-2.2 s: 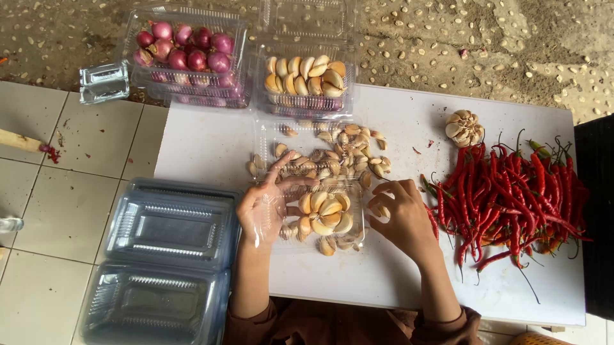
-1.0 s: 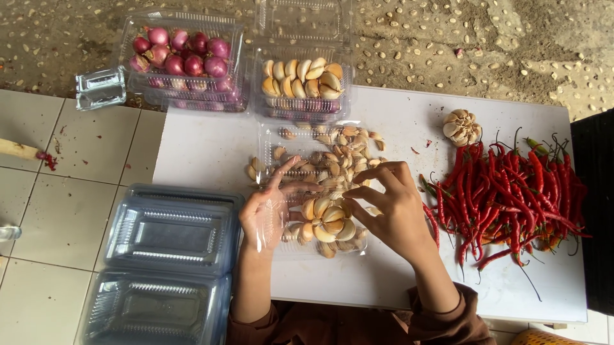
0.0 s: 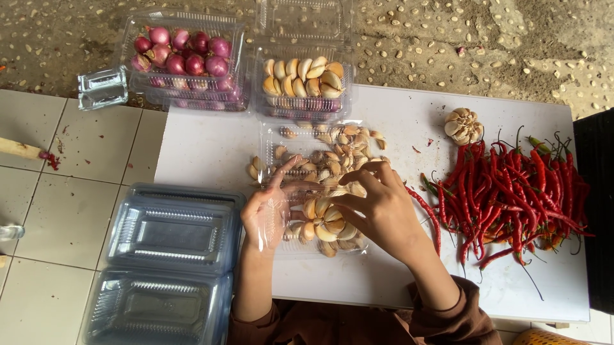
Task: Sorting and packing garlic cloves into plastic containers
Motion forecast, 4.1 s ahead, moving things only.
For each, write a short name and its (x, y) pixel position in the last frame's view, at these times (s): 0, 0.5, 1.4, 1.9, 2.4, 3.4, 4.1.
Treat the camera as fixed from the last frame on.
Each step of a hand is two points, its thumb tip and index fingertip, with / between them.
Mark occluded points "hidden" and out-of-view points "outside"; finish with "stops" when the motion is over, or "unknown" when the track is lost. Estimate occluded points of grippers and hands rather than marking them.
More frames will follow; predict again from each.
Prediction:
garlic clove: (337, 193) (338, 194) (336, 202) (333, 198) (333, 197) (335, 206) hidden
garlic clove: hidden hidden hidden (368, 181) (370, 181) (357, 194) hidden
left hand: (279, 194)/(304, 161) (275, 195)/(300, 160) (271, 195)/(296, 158) (261, 188)/(287, 155) (262, 190)/(287, 156) (275, 199)/(296, 164) (272, 183)/(288, 178)
right hand: (337, 204)/(339, 204) (349, 203)/(344, 204) (377, 191)/(364, 189) (383, 188)/(372, 181) (370, 190)/(366, 180) (368, 204)/(366, 190) (298, 226)/(285, 223)

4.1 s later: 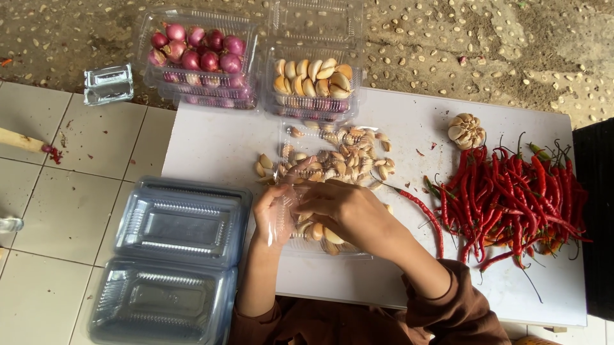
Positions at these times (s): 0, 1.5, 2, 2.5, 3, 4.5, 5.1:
left hand: (284, 177)/(299, 174) (289, 183)/(310, 159) (285, 177)/(301, 179) (290, 168)/(306, 180) (292, 168)/(304, 179) (291, 181)/(308, 162) (284, 182)/(299, 174)
right hand: (311, 218)/(299, 214) (306, 214)/(300, 215) (314, 214)/(305, 217) (311, 215)/(305, 224) (314, 212)/(309, 223) (312, 214)/(307, 222) (316, 212)/(315, 216)

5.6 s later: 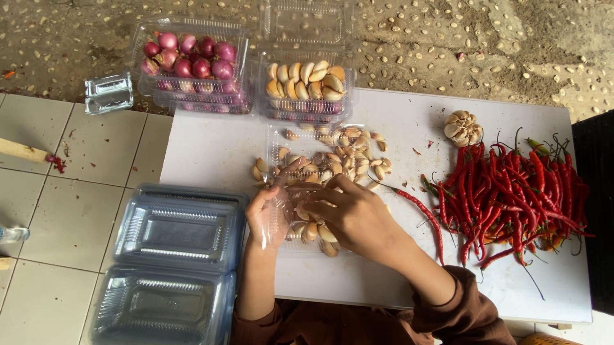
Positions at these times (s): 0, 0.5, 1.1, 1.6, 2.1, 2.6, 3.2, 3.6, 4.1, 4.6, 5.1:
garlic clove: hidden hidden (363, 133) (372, 145) (376, 162) (350, 186) hidden hidden hidden hidden hidden
left hand: (277, 178)/(294, 165) (275, 191)/(301, 157) (275, 190)/(299, 155) (275, 191)/(300, 157) (276, 191)/(300, 157) (283, 191)/(302, 159) (277, 182)/(296, 159) (276, 190)/(297, 158) (277, 196)/(293, 167) (277, 189)/(302, 160) (276, 190)/(300, 159)
right hand: (314, 213)/(310, 213) (393, 167)/(387, 161) (366, 134)/(360, 125) (359, 156)/(356, 137) (374, 175)/(372, 159) (349, 195)/(348, 182) (301, 243)/(289, 233) (296, 241)/(286, 237) (308, 254)/(291, 243) (307, 265)/(295, 245) (305, 264)/(293, 244)

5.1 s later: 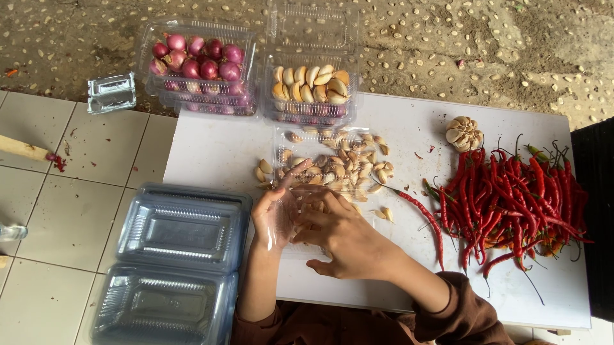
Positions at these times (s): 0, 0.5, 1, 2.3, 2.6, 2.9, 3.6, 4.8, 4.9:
clear plastic clamshell container with garlic: (319, 187) (319, 187) (318, 187) (319, 187) (318, 188) (316, 188) (298, 181) (312, 191) (312, 191)
left hand: (283, 190)/(307, 160) (285, 191)/(306, 161) (285, 191)/(304, 161) (286, 194)/(304, 163) (286, 194)/(302, 163) (282, 190)/(299, 158) (252, 188)/(271, 152) (265, 189)/(291, 155) (265, 190)/(291, 156)
right hand: (311, 265)/(299, 245) (311, 263)/(303, 246) (310, 265)/(301, 235) (311, 269)/(302, 244) (310, 269)/(299, 236) (321, 259)/(318, 226) (366, 207)/(368, 197) (356, 184)/(355, 166) (348, 191)/(355, 167)

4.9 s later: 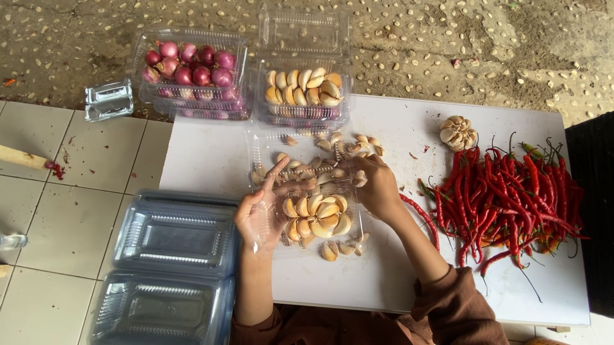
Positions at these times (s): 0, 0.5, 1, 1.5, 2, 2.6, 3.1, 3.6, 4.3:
clear plastic clamshell container with garlic: (306, 194) (311, 197) (318, 209) (319, 210) (319, 209) (315, 203) (310, 193) (294, 188) (277, 175)
garlic clove: (360, 178) (390, 163) hidden hidden hidden (288, 224) (285, 218) (276, 212) (267, 208)
left hand: (259, 194)/(285, 159) (269, 195)/(295, 165) (281, 186)/(297, 189) (286, 188)/(291, 197) (289, 196)/(293, 198) (288, 186)/(304, 185) (273, 182)/(299, 169) (254, 195)/(273, 156) (237, 196)/(248, 157)
right hand: (343, 192)/(351, 168) (379, 174)/(391, 154) (303, 225)/(293, 217) (298, 226)/(280, 229) (294, 218)/(280, 223) (298, 239)/(291, 235) (308, 227)/(297, 223) (372, 194)/(364, 186) (343, 213)/(349, 200)

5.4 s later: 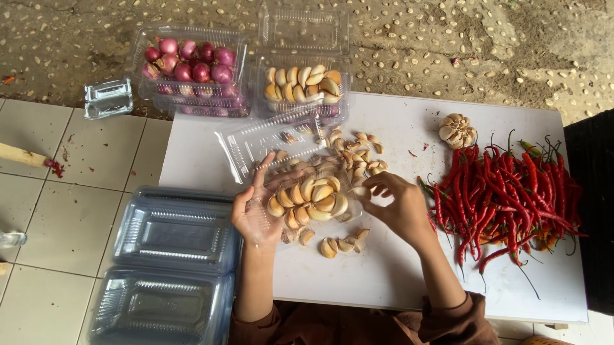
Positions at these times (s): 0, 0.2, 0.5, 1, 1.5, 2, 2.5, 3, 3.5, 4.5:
clear plastic clamshell container with garlic: (291, 179) (302, 186) (316, 194) (328, 203) (331, 200) (329, 200) (329, 199) (321, 194) (323, 194) (288, 175)
garlic clove: (275, 206) (282, 208) (292, 213) (297, 220) hidden hidden hidden hidden hidden (275, 204)
pale garlic clove: (361, 192) (386, 184) (411, 185) (332, 222) (293, 239) (283, 229) (283, 221) (280, 216) (282, 214) (263, 208)
left hand: (248, 190)/(268, 152) (259, 191)/(282, 155) (275, 192)/(304, 160) (294, 191)/(309, 167) (298, 192)/(320, 172) (294, 184)/(314, 169) (287, 191)/(301, 178) (286, 179)/(303, 170) (284, 183)/(301, 173) (246, 190)/(265, 153)
right hand: (364, 201)/(365, 184) (383, 196)/(387, 178) (402, 194)/(414, 177) (335, 230)/(330, 217) (301, 243)/(286, 234) (291, 227)/(277, 226) (289, 208)/(285, 213) (287, 224)/(287, 224) (288, 224)/(288, 224) (382, 204)/(379, 195)

